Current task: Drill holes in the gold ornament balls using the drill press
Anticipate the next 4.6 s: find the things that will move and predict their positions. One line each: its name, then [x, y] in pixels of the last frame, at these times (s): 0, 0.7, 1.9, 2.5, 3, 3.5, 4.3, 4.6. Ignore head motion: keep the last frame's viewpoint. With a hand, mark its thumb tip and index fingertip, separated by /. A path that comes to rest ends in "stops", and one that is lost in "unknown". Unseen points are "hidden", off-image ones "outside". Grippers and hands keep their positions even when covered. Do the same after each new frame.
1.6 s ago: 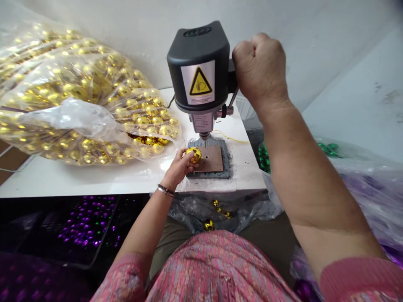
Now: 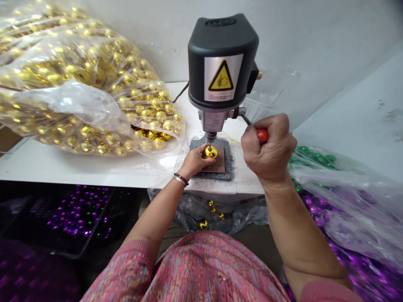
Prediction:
drill press lever with red knob: [259, 133] [255, 140] [267, 102] [272, 104] [270, 102] [269, 101] [268, 114] [260, 133]
gold ornament ball: [210, 154] [208, 155] [180, 220] hidden hidden hidden hidden hidden
gold ornament ball: hidden hidden hidden [161, 144] [188, 158] [198, 156] [211, 153] [210, 154]
left hand: [214, 161]/[209, 144] [216, 161]/[211, 146] [164, 146]/[158, 141] [169, 148]/[166, 141] [190, 152]/[194, 152] unknown
right hand: [249, 126]/[251, 130] [245, 140]/[247, 140] [265, 84]/[273, 96] [265, 90]/[270, 103] [264, 88]/[268, 102] [257, 84]/[259, 98] [255, 107]/[258, 116] [249, 127]/[252, 131]

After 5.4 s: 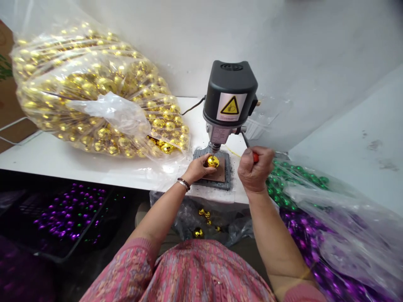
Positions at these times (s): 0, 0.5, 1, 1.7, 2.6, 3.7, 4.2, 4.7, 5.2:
drill press lever with red knob: [253, 154] [265, 122] [265, 126] [267, 117] [268, 111] [254, 153] [262, 141] [267, 125] [268, 127]
gold ornament ball: [213, 163] [206, 171] [211, 228] hidden hidden hidden hidden hidden hidden
gold ornament ball: hidden hidden hidden [202, 162] [211, 162] [213, 162] [214, 163] [208, 199] hidden
left hand: [216, 170]/[214, 155] [212, 182]/[211, 165] [170, 144]/[165, 145] [205, 162]/[201, 156] [214, 170]/[212, 154] [214, 171]/[213, 154] [214, 171]/[213, 155] [183, 160]/[186, 155] [181, 153]/[182, 146]
right hand: [246, 153]/[245, 153] [265, 104]/[267, 118] [266, 110]/[267, 123] [262, 101]/[268, 112] [261, 93]/[272, 105] [247, 150]/[247, 150] [256, 135]/[255, 141] [263, 114]/[267, 124] [262, 118]/[264, 128]

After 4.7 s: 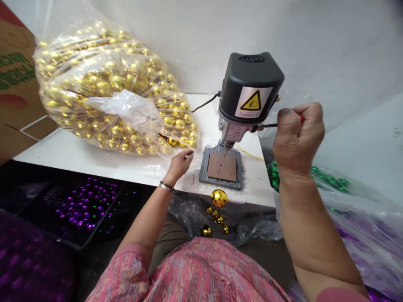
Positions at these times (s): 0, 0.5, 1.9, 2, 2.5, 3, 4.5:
drill press lever with red knob: [291, 122] [291, 124] [287, 91] [287, 91] [288, 91] [288, 128] [291, 126]
gold ornament ball: hidden hidden [216, 159] [217, 159] [223, 160] [223, 160] [220, 171]
left hand: [193, 158]/[196, 153] [191, 150]/[191, 144] [218, 164]/[217, 152] [218, 163]/[216, 152] [223, 165]/[224, 153] [224, 167]/[223, 153] [221, 181]/[223, 164]
right hand: [287, 109]/[290, 120] [286, 113]/[286, 125] [284, 70]/[292, 86] [284, 70]/[291, 86] [286, 73]/[292, 86] [277, 120]/[284, 128] [286, 111]/[285, 124]

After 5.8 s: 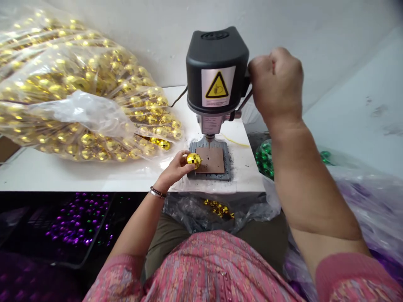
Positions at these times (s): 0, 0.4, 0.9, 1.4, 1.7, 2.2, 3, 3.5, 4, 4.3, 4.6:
drill press lever with red knob: [262, 79] [260, 73] [261, 71] [265, 104] [254, 135] [251, 142] [265, 108] [264, 110] stops
gold ornament ball: [193, 161] [202, 156] [209, 153] [209, 154] [210, 154] [210, 154] [208, 171] [209, 199] hidden hidden hidden
gold ornament ball: hidden hidden hidden hidden hidden hidden hidden hidden hidden [164, 146] [191, 164]
left hand: [194, 165]/[192, 154] [203, 162]/[200, 149] [208, 160]/[208, 150] [211, 162]/[210, 147] [211, 162]/[211, 147] [213, 162]/[212, 149] [206, 181]/[210, 162] [206, 202]/[213, 180] [170, 144]/[164, 142] [174, 150]/[163, 140] [195, 169]/[190, 153]
right hand: [260, 60]/[265, 74] [258, 50]/[262, 67] [257, 48]/[261, 66] [250, 92]/[263, 103] [246, 130]/[247, 133] [244, 139]/[243, 139] [256, 95]/[262, 108] [259, 96]/[262, 108] [255, 102]/[261, 113] stops

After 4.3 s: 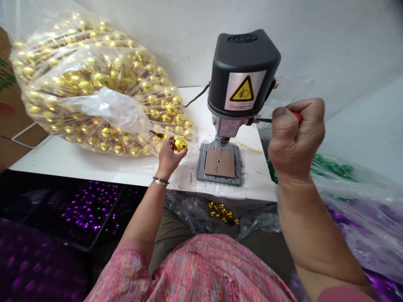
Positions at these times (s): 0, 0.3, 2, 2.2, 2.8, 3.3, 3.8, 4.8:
drill press lever with red knob: [288, 119] [287, 118] [287, 121] [286, 122] [287, 122] [286, 121] [286, 119] [288, 77]
gold ornament ball: [180, 144] [202, 162] [78, 198] [88, 219] stops
gold ornament ball: hidden hidden hidden hidden [177, 145] [195, 163] [205, 161] [215, 154]
left hand: [186, 149]/[175, 138] [205, 170]/[201, 154] [72, 197]/[79, 192] [113, 165]/[122, 163] [182, 152]/[178, 141] [197, 166]/[197, 160] [205, 158]/[203, 152] [219, 163]/[218, 147]
right hand: [280, 109]/[285, 119] [280, 107]/[282, 118] [278, 113]/[282, 121] [277, 115]/[282, 122] [277, 114]/[281, 122] [278, 111]/[279, 120] [277, 108]/[274, 118] [287, 44]/[290, 70]

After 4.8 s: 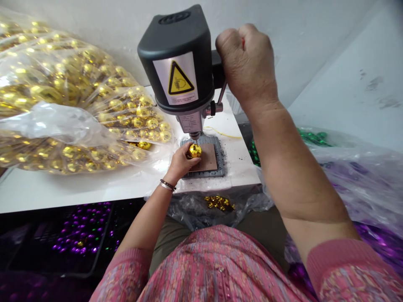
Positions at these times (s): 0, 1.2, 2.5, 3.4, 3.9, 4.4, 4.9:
drill press lever with red knob: [236, 59] [237, 59] [236, 124] [234, 137] [238, 97] [239, 99] [241, 99]
gold ornament ball: [195, 151] [195, 150] [201, 152] [201, 152] [199, 164] hidden hidden
left hand: [200, 159]/[196, 143] [198, 151]/[195, 148] [205, 159]/[199, 144] [205, 160]/[200, 144] [204, 176]/[201, 156] [159, 143]/[164, 136] [165, 159]/[160, 150]
right hand: [226, 21]/[234, 51] [225, 25]/[239, 50] [225, 122]/[230, 125] [225, 139]/[227, 138] [231, 79]/[241, 91] [227, 89]/[238, 100] [230, 89]/[237, 99]

